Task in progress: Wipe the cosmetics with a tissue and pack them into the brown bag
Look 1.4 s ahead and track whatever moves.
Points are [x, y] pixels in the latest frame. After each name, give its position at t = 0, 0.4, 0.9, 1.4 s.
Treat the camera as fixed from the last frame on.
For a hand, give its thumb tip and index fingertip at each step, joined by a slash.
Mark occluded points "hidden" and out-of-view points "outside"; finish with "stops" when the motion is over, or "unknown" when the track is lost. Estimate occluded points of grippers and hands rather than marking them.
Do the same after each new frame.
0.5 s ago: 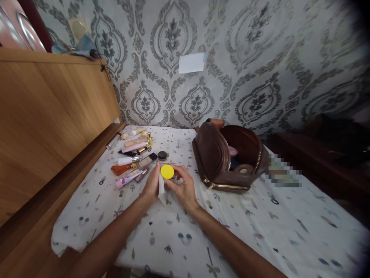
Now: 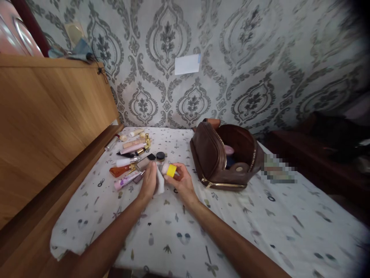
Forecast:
small jar with yellow lid: [169, 169] [165, 174] [164, 172] [165, 179]
white tissue: [160, 181] [156, 182] [158, 172] [157, 183]
left hand: [155, 162]/[161, 167] [152, 160]/[158, 171] [162, 170]/[160, 159] [157, 162]/[165, 173]
right hand: [164, 176]/[172, 167] [161, 179]/[164, 175] [170, 170]/[160, 174] [163, 179]/[159, 179]

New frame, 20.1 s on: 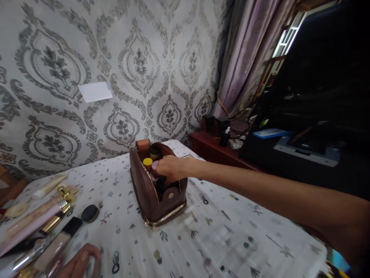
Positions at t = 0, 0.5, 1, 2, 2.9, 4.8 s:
right hand: [164, 183]/[160, 176] [154, 165]/[153, 162] [154, 165]/[152, 161] unknown

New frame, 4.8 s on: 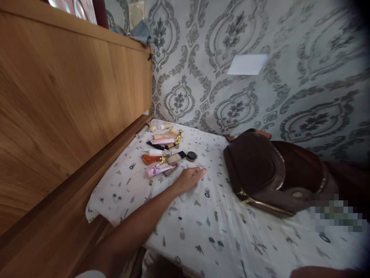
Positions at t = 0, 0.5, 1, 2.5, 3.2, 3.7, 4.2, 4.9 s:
white tissue: hidden hidden hidden [194, 177] [209, 177] [216, 179] [212, 176] [196, 165]
beige foundation bottle with black cap: [176, 158] [176, 158] [173, 159] [198, 189] [214, 181] [222, 183] [224, 183] [203, 182]
left hand: [205, 170]/[203, 181] [205, 170]/[203, 181] [207, 171]/[208, 175] [201, 159]/[196, 168] [215, 176]/[216, 178] [220, 173]/[221, 169] [219, 174]/[217, 164] [200, 162]/[200, 158]

